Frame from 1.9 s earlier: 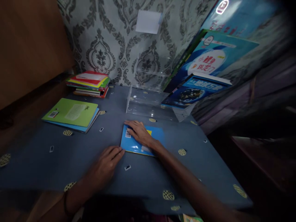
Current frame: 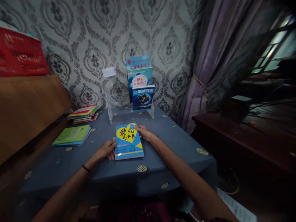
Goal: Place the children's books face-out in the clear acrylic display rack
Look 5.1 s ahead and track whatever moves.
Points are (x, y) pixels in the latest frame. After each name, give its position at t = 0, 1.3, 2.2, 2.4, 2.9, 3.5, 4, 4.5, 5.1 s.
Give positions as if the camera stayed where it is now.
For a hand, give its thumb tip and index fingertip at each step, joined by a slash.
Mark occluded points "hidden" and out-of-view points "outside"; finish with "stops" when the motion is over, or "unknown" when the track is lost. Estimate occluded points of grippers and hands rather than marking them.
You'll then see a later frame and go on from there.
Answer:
left hand: (121, 142)/(116, 148) (117, 132)/(120, 131) (118, 132)/(120, 131) (124, 132)/(126, 129) (134, 133)/(138, 131) (137, 148)/(143, 146) (136, 156)/(143, 154) (134, 158)/(137, 141) (130, 162)/(127, 133)
right hand: (131, 124)/(134, 131) (118, 135)/(120, 133) (136, 128)/(135, 129) (137, 127)/(135, 130) (137, 128)/(135, 129) (138, 128)/(135, 128) (138, 128)/(135, 129) (136, 130)/(135, 128) (124, 151)/(127, 137)

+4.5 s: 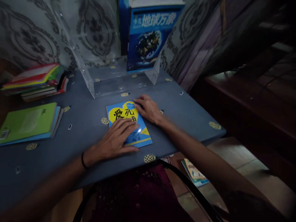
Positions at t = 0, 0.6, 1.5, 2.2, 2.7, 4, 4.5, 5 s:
blue book with yellow heart: (128, 124) (125, 125) (128, 127) (130, 126) (134, 122) (156, 12) (152, 27) (150, 35)
left hand: (140, 151)/(142, 126) (134, 155)/(125, 116) (110, 109)/(103, 104) (117, 117)/(113, 111) (122, 116)/(117, 106) (133, 21)/outside unknown
right hand: (135, 105)/(132, 101) (123, 139)/(122, 118) (132, 124)/(133, 110) (136, 119)/(138, 104) (144, 116)/(141, 112) (172, 8)/outside (165, 23)/(166, 8) (161, 39)/(162, 31)

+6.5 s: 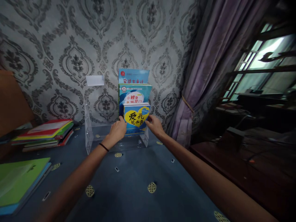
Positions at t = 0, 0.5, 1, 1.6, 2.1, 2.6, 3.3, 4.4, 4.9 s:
left hand: (125, 123)/(122, 122) (125, 123)/(123, 121) (123, 128)/(123, 124) (126, 118)/(125, 107) unknown
right hand: (146, 121)/(143, 118) (145, 121)/(144, 118) (145, 124)/(143, 119) (144, 114)/(142, 106) (144, 115)/(142, 110) unknown

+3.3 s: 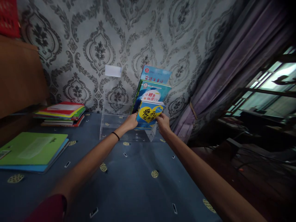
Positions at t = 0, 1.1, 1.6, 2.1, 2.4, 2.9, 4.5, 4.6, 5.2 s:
left hand: (137, 120)/(142, 116) (133, 125)/(135, 125) (137, 125)/(135, 123) (125, 131)/(130, 127) (106, 155)/(113, 152) (104, 159)/(113, 155) (135, 124)/(134, 119) (136, 124)/(134, 120) (135, 124)/(136, 123)

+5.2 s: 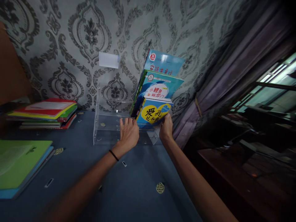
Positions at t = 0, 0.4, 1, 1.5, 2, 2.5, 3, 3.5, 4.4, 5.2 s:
lime green book: (18, 162) (18, 162) (18, 162) (18, 162) (18, 162) outside outside outside (87, 193) (106, 194)
left hand: (135, 126)/(136, 124) (135, 127)/(135, 125) (136, 127)/(135, 124) (134, 128)/(136, 122) (72, 158)/(77, 148) (36, 163)/(24, 157) (15, 173)/(25, 157) (18, 177)/(30, 171) (47, 216)/(51, 201) (69, 181)/(81, 172)

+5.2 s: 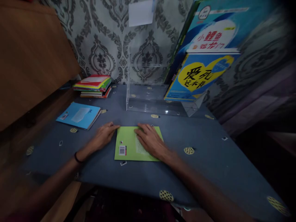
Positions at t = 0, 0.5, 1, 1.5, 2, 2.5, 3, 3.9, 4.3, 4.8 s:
left hand: (114, 129)/(120, 127) (113, 127)/(121, 127) (113, 127)/(121, 127) (113, 127)/(121, 127) (114, 128)/(120, 126) (118, 132)/(120, 127) (118, 132)/(122, 128) (121, 132)/(127, 127) (124, 133)/(130, 128) (125, 133)/(131, 128)
right hand: (137, 135)/(132, 133) (117, 159)/(113, 157) (117, 158)/(112, 156) (120, 142)/(115, 137) (121, 135)/(117, 128) (121, 134)/(119, 128) (124, 134)/(123, 128) (129, 136)/(129, 131) (130, 134)/(131, 131) (130, 134)/(132, 131)

